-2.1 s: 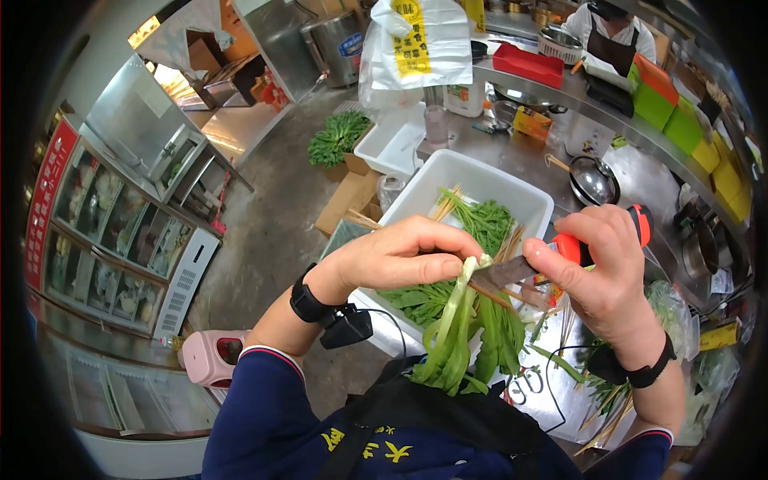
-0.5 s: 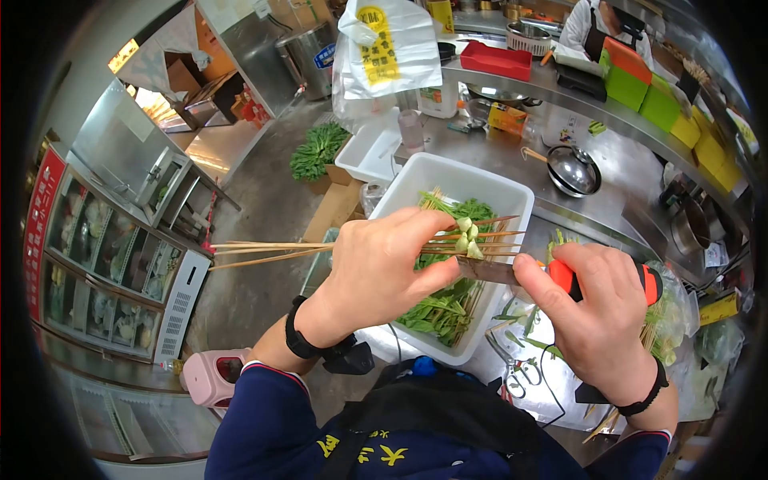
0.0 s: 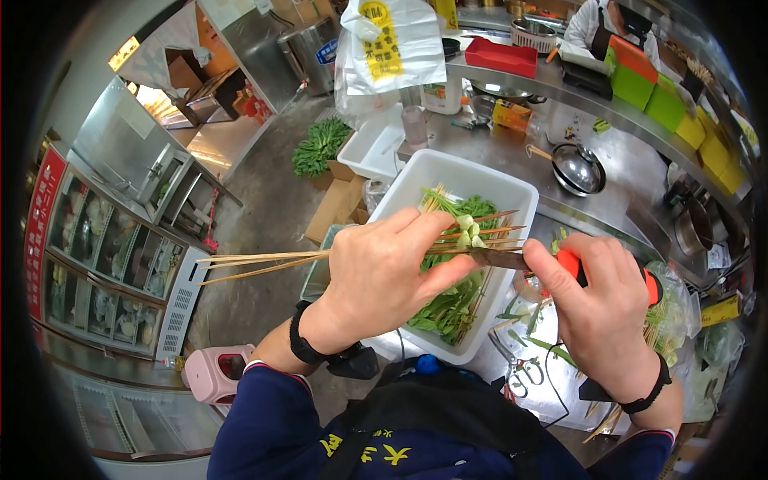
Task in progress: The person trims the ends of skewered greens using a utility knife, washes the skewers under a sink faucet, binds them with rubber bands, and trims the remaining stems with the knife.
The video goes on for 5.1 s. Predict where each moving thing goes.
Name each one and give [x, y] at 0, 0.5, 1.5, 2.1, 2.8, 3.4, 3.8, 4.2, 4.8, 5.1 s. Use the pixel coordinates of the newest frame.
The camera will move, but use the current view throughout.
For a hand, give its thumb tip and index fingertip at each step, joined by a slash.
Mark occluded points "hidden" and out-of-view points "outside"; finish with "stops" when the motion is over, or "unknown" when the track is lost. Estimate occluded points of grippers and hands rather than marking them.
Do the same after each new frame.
utility knife with orange and black handle: [564, 266] [537, 226] [514, 271] [481, 249] [476, 251] [465, 269] [471, 275] [481, 286] [503, 264] [517, 278]
bunch of skewered long leafy greens: [451, 241] [451, 245] [422, 308] [441, 309] [439, 338] [410, 346] [420, 354] [432, 367] [422, 354] [418, 342]
left hand: [451, 263]/[445, 224] [460, 263]/[446, 222] [413, 246]/[410, 264] [413, 292]/[443, 264] [435, 299]/[438, 284] [422, 314]/[427, 279] [432, 318]/[431, 292] [443, 325]/[442, 305] [428, 315]/[441, 292] [428, 300]/[438, 277]
right hand: [559, 288]/[539, 246] [579, 245]/[563, 209] [514, 287]/[510, 260] [472, 306]/[480, 262] [469, 322]/[481, 297] [474, 265]/[441, 247] [471, 273]/[442, 260] [481, 285]/[446, 271] [514, 254]/[493, 232] [490, 282]/[479, 260]

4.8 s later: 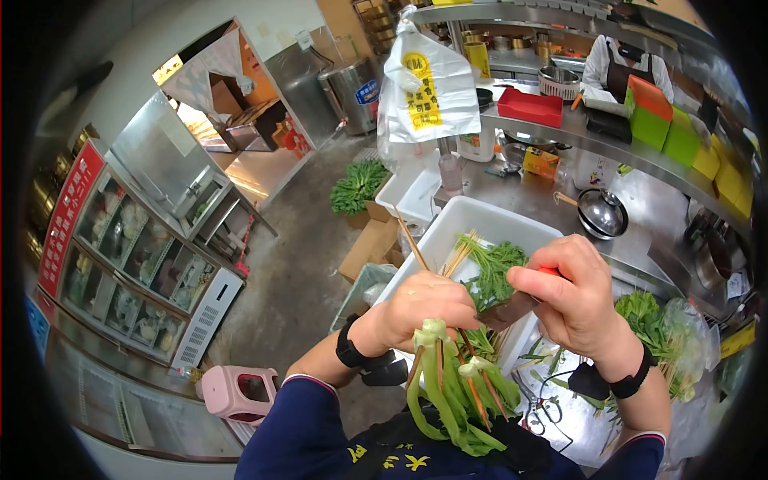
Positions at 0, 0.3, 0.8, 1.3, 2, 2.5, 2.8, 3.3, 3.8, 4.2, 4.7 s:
utility knife with orange and black handle: [523, 298] [532, 309] [494, 274] [565, 234] [529, 301] [518, 293] [525, 269] [587, 296] [554, 421] [534, 392] [543, 417]
bunch of skewered long leafy greens: [454, 370] [451, 359] [468, 350] [461, 357] [473, 360] [478, 365] [475, 362] [472, 335] [472, 307] [422, 270] [351, 231]
left hand: [462, 337]/[472, 321] [462, 324]/[470, 308] [475, 304]/[490, 275] [470, 317]/[487, 288] [480, 321]/[498, 298] [483, 314]/[506, 295] [484, 319]/[501, 303] [456, 292]/[474, 271] [444, 260]/[454, 241] [385, 214]/[391, 212] [333, 228]/[341, 221]
right hand: [533, 291]/[516, 272] [512, 312]/[504, 293] [485, 312]/[488, 286] [552, 245]/[561, 223] [537, 294]/[531, 284] [526, 291]/[520, 279] [527, 272]/[520, 258] [573, 301]/[577, 289] [545, 403]/[552, 396] [532, 405]/[540, 392] [544, 353]/[544, 341]

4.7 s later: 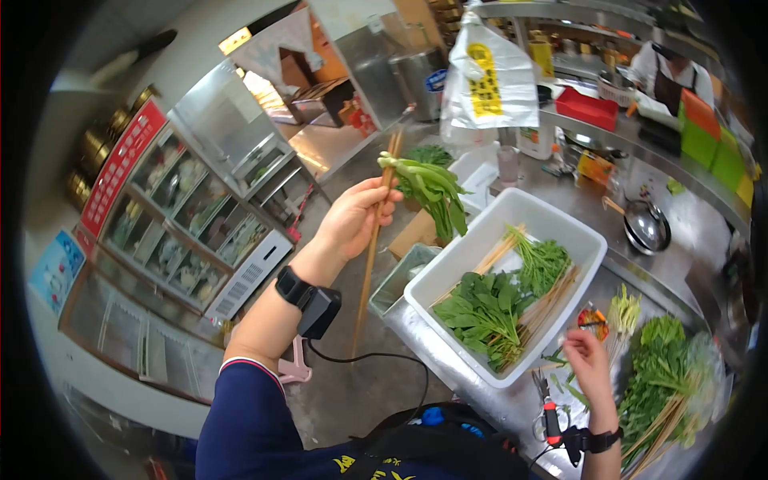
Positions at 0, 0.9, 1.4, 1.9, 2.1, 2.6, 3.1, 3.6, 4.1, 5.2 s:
bunch of skewered long leafy greens: [403, 190] [248, 237] [247, 225] [242, 192] [242, 187] [247, 162] [242, 146] [249, 149] stops
left hand: [388, 184]/[396, 180] [210, 279]/[217, 274] [244, 257]/[250, 257] [236, 214]/[242, 212] [238, 208]/[243, 210] [243, 180]/[246, 179] [243, 153]/[247, 152] [248, 156]/[252, 155] [251, 153]/[254, 151] [255, 147]/[258, 145]
right hand: [564, 346]/[567, 335] [246, 255]/[246, 259] [245, 239]/[246, 243] [241, 201]/[241, 206] [241, 196]/[242, 201] [245, 170]/[247, 173] [264, 138]/[265, 140] [263, 141]/[262, 140] [263, 150]/[259, 151] [253, 150]/[253, 153]

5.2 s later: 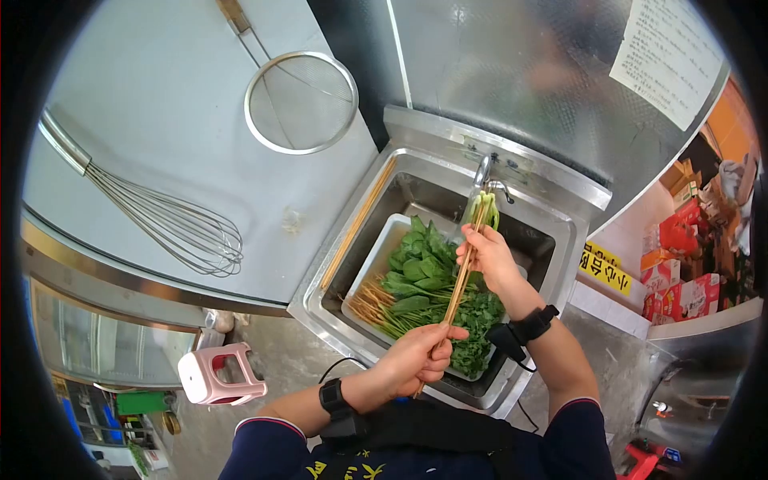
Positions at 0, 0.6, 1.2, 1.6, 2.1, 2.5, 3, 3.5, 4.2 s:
bunch of skewered long leafy greens: [475, 234] [470, 231] [467, 238] [438, 258] [398, 357] [224, 476] outside hidden hidden
metal faucet handle: [504, 191] [504, 191] [504, 191] [496, 185] [403, 268] hidden hidden hidden hidden
left hand: [445, 323]/[462, 334] [442, 319]/[459, 331] [434, 314]/[446, 330] [403, 351]/[417, 369] [360, 422]/[374, 439] unknown
right hand: [469, 226]/[463, 228] [465, 223]/[458, 226] [524, 193]/[522, 200] [513, 176]/[506, 183] [405, 344]/[396, 340] unknown

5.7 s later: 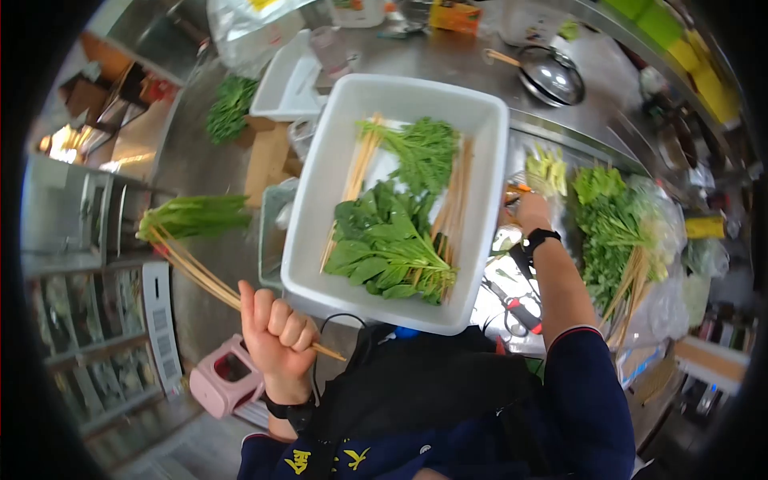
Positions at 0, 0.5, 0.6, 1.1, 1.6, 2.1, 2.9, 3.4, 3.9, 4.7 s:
bunch of skewered long leafy greens: [192, 242] [212, 241] [217, 240] [261, 185] [265, 220] [264, 176] [237, 216] [249, 243] [191, 194] [199, 190]
small rubber band: hidden [535, 195] [542, 197] [516, 333] [521, 294] [466, 335] [459, 334] [439, 311] [449, 356] [437, 325]
right hand: [523, 201]/[522, 202] [535, 188]/[535, 187] [546, 193]/[542, 189] [529, 333]/[529, 320] [554, 274]/[542, 270] [530, 374]/[490, 329] [495, 365]/[476, 349] [464, 318]/[453, 294] [473, 364]/[474, 353] [463, 322]/[445, 355]

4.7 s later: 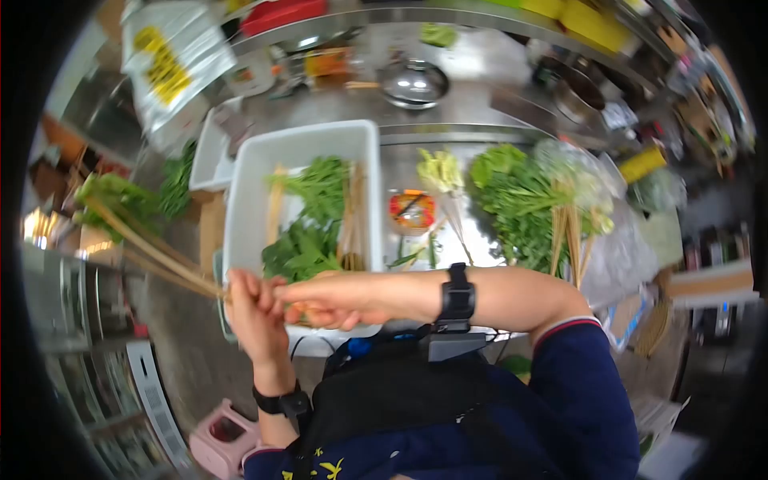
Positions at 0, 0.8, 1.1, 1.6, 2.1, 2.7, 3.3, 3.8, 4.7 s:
bunch of skewered long leafy greens: [142, 238] [175, 257] [156, 201] [203, 238] [263, 182] [517, 171] [499, 179] stops
small rubber band: [274, 295] [266, 286] [282, 306] [292, 287] hidden hidden hidden hidden hidden
bundle of bare bamboo skewers: [353, 216] [353, 216] [353, 216] [353, 216] [353, 216] [353, 216] [353, 216] [354, 225] [374, 218]
left hand: [229, 267]/[250, 290] [238, 261]/[258, 282] [244, 257]/[262, 284] [240, 251]/[257, 273] [381, 286]/[380, 272] [359, 321]/[365, 311] [305, 321]/[303, 320] [251, 336]/[253, 334] [245, 352]/[247, 350]
right hand: [279, 285]/[292, 323] [293, 295]/[271, 291] [306, 307]/[287, 315] [323, 321]/[308, 293] [313, 264]/[305, 232] [558, 226]/[548, 217] [473, 228]/[473, 212] [346, 230]/[342, 230] [382, 241]/[368, 247]

